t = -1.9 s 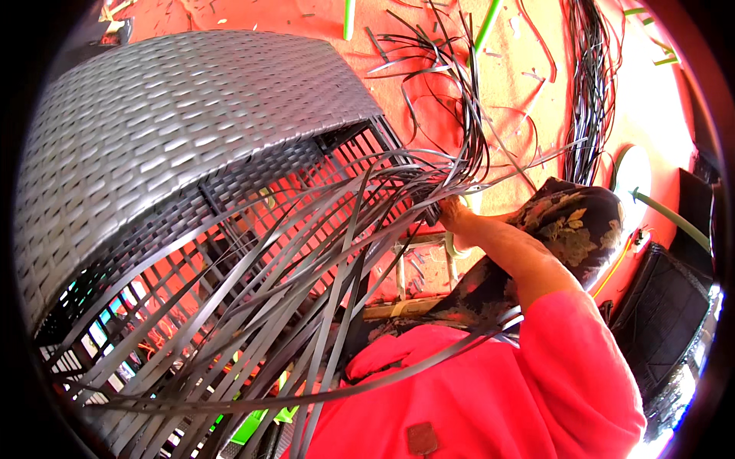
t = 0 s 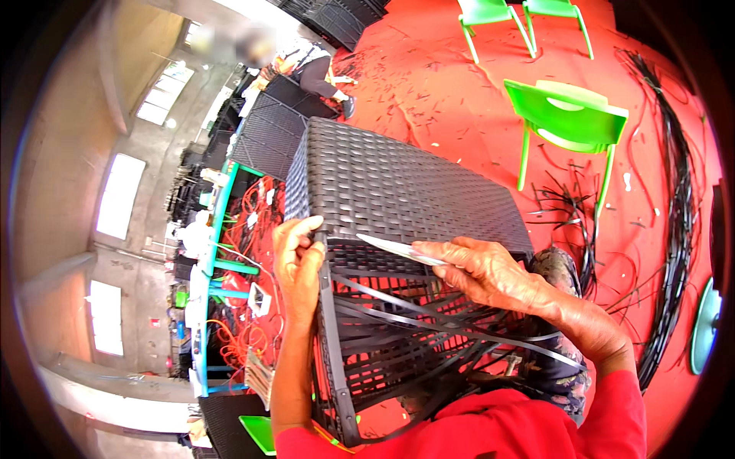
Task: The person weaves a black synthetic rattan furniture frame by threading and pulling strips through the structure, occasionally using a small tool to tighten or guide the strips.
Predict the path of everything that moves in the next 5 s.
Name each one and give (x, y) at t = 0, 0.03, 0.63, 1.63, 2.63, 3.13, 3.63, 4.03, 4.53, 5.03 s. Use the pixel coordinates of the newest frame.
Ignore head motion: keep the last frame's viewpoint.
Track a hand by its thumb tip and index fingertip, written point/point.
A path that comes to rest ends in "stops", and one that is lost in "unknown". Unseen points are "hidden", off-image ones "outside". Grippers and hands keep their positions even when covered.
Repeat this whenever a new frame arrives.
black woven rattan furniture frame: (402, 258) (400, 260) (390, 249) (393, 248) (397, 244) (397, 243) (395, 240) (393, 246) (397, 243) (402, 239)
pointed metal weaving tool: (408, 251) (400, 251) (389, 252) (394, 249) (397, 247) (389, 241) (381, 238) (375, 243) (380, 243) (424, 224)
left hand: (319, 249)/(318, 223) (318, 250)/(318, 224) (317, 253)/(322, 229) (320, 229)/(315, 218) (322, 228)/(323, 215) (322, 229)/(324, 218) (318, 227)/(321, 223) (302, 230)/(308, 233) (316, 224)/(315, 233) (324, 224)/(322, 228)
right hand: (445, 271)/(420, 248) (441, 270)/(417, 250) (436, 267)/(410, 248) (426, 266)/(404, 247) (426, 261)/(404, 254) (427, 264)/(397, 238) (411, 248)/(386, 240) (404, 250)/(379, 243) (410, 252)/(391, 226) (425, 242)/(426, 233)

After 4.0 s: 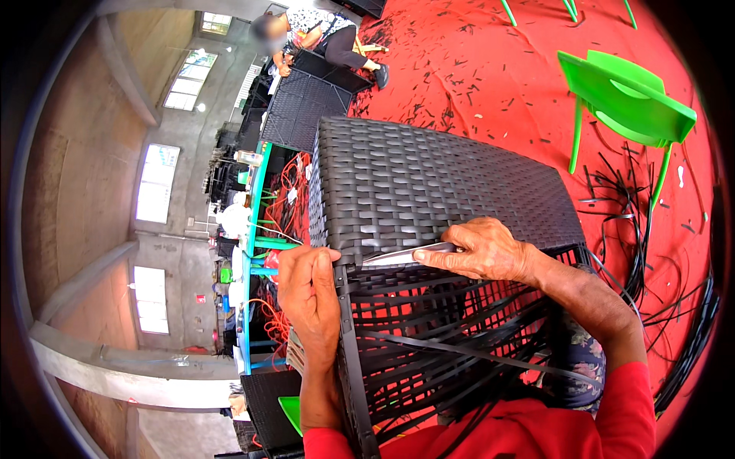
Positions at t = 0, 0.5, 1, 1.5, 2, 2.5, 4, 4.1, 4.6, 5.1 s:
black woven rattan furniture frame: (431, 270) (435, 268) (440, 263) (437, 265) (437, 267) (432, 267) (446, 268) (454, 265) (467, 263) (451, 261)
pointed metal weaving tool: (411, 256) (416, 261) (468, 238) (373, 218) (372, 215) (375, 215) (455, 257) (427, 281) (433, 284) (485, 266)
left hand: (322, 254)/(330, 255) (338, 249)/(338, 257) (347, 251)/(345, 252) (346, 249)/(347, 250) (344, 249)/(349, 253) (340, 250)/(344, 252) (362, 262)/(362, 257) (363, 259)/(364, 255) (341, 254)/(353, 262) (316, 247)/(330, 244)
right hand: (445, 261)/(416, 259) (450, 270)/(429, 243) (469, 261)/(471, 248) (382, 259)/(391, 257) (380, 262)/(395, 268) (378, 261)/(397, 273) (451, 268)/(442, 234) (446, 287)/(430, 238) (449, 299)/(449, 237) (489, 281)/(499, 233)

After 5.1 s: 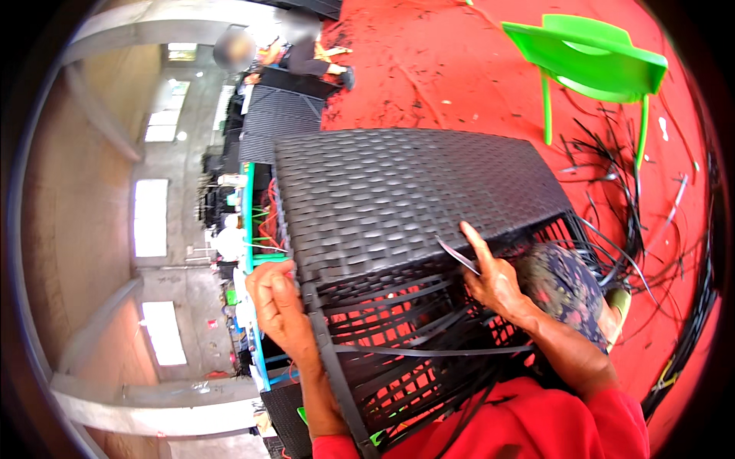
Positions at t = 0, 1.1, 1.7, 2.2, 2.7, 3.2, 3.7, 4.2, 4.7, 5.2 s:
black woven rattan furniture frame: (413, 264) (382, 277) (374, 280) (347, 294) (340, 288) (352, 284) (368, 278) (381, 282) (398, 273) (411, 259)
pointed metal weaving tool: (462, 258) (398, 265) (358, 248) (335, 227) (345, 222) (342, 222) (336, 204) (329, 217) (372, 286) (361, 307)
left hand: (279, 272)/(294, 266) (297, 289)/(305, 280) (293, 283)/(305, 278) (298, 280)/(309, 272) (309, 283)/(308, 263) (313, 289)/(304, 265) (314, 291)/(310, 264) (306, 293)/(313, 273) (297, 289)/(309, 280) (293, 288)/(306, 277)
right hand: (470, 272)/(470, 222) (391, 277)/(373, 256) (357, 279)/(354, 267) (338, 267)/(338, 257) (349, 261)/(341, 248) (346, 259)/(340, 252) (327, 265)/(339, 242) (328, 278)/(334, 250) (393, 283)/(359, 263) (404, 290)/(357, 265)

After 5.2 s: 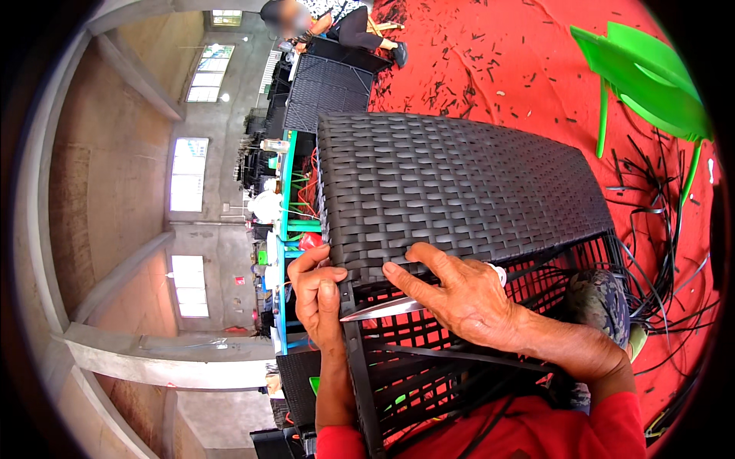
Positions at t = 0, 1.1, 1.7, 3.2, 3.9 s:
black woven rattan furniture frame: (448, 270) (546, 224) (588, 245) (685, 189) (674, 195)
left hand: (325, 283)/(339, 271) (439, 408)/(423, 378) (534, 443)/(516, 431) (587, 252)/(590, 256) (569, 253)/(567, 254)
right hand: (435, 296)/(393, 269) (597, 192)/(608, 168) unknown

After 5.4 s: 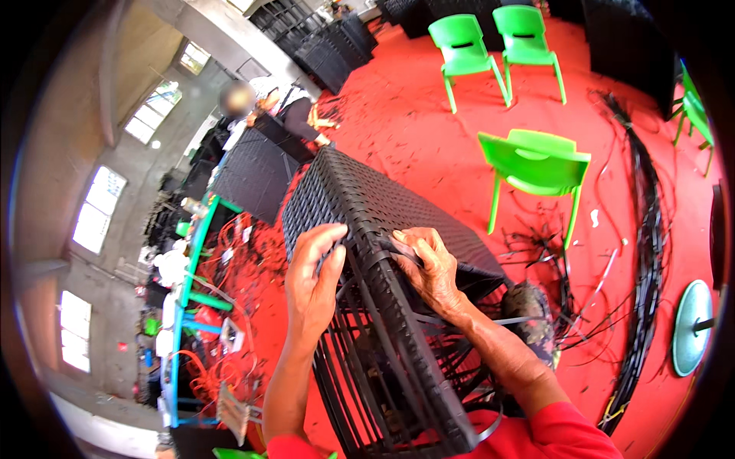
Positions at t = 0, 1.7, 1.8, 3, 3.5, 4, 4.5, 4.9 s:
black woven rattan furniture frame: (385, 293) (399, 276) (399, 276) (394, 312) (393, 346) (402, 320) (426, 277) (432, 266)
pointed metal weaving tool: (402, 247) (357, 299) (357, 300) (468, 328) (508, 383) (528, 314) (526, 216) (525, 238)
left hand: (339, 253)/(340, 234) (310, 286)/(322, 266) (309, 286)/(322, 266) (291, 326)/(272, 301) (288, 387)/(293, 345) (381, 296)/(379, 276) (374, 286)/(380, 250) (404, 261)/(404, 234)
right hand: (399, 258)/(400, 236) (372, 308)/(346, 271) (372, 307)/(346, 270) (434, 382)/(421, 305) (462, 404)/(457, 334) (485, 343)/(456, 324) (514, 242)/(516, 230) (500, 260)/(496, 251)

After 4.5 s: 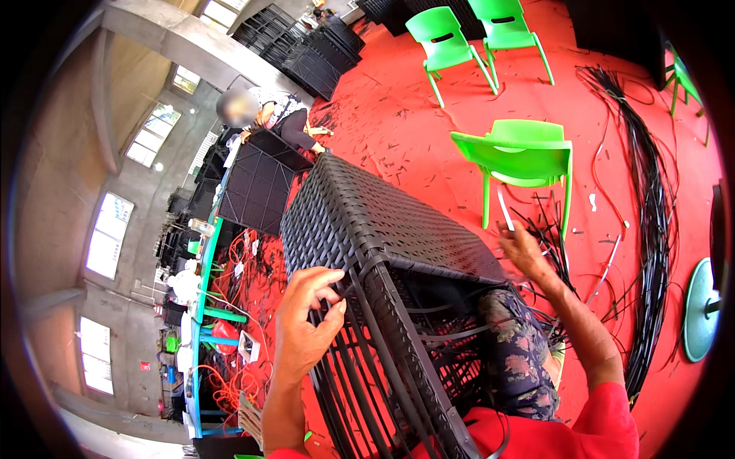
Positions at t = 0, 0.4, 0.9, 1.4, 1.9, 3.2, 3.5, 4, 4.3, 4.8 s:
black woven rattan furniture frame: (385, 293) (386, 283) (386, 288) (375, 285) (359, 299) (371, 287) (365, 303) (380, 320) (414, 292) (456, 259)
pointed metal weaving tool: (506, 215) (507, 237) (507, 237) (507, 237) (507, 237) (507, 237) (507, 237) hidden hidden hidden
left hand: (338, 303)/(336, 273) (360, 281)/(357, 256) (357, 293)/(356, 277) (368, 287)/(360, 269) (358, 273)/(353, 264) (352, 253)/(340, 267) (361, 248)/(355, 261) (317, 254)/(317, 239) (331, 342)/(326, 326) (424, 317)/(417, 305)
right hand: (500, 240)/(502, 227) (486, 260)/(482, 251) (394, 284)/(394, 272) (392, 253)/(388, 242) (399, 265)/(398, 257) (394, 264)/(380, 279) (405, 261)/(372, 241) (400, 265)/(372, 242) (427, 229)/(411, 200) (466, 190)/(458, 161)

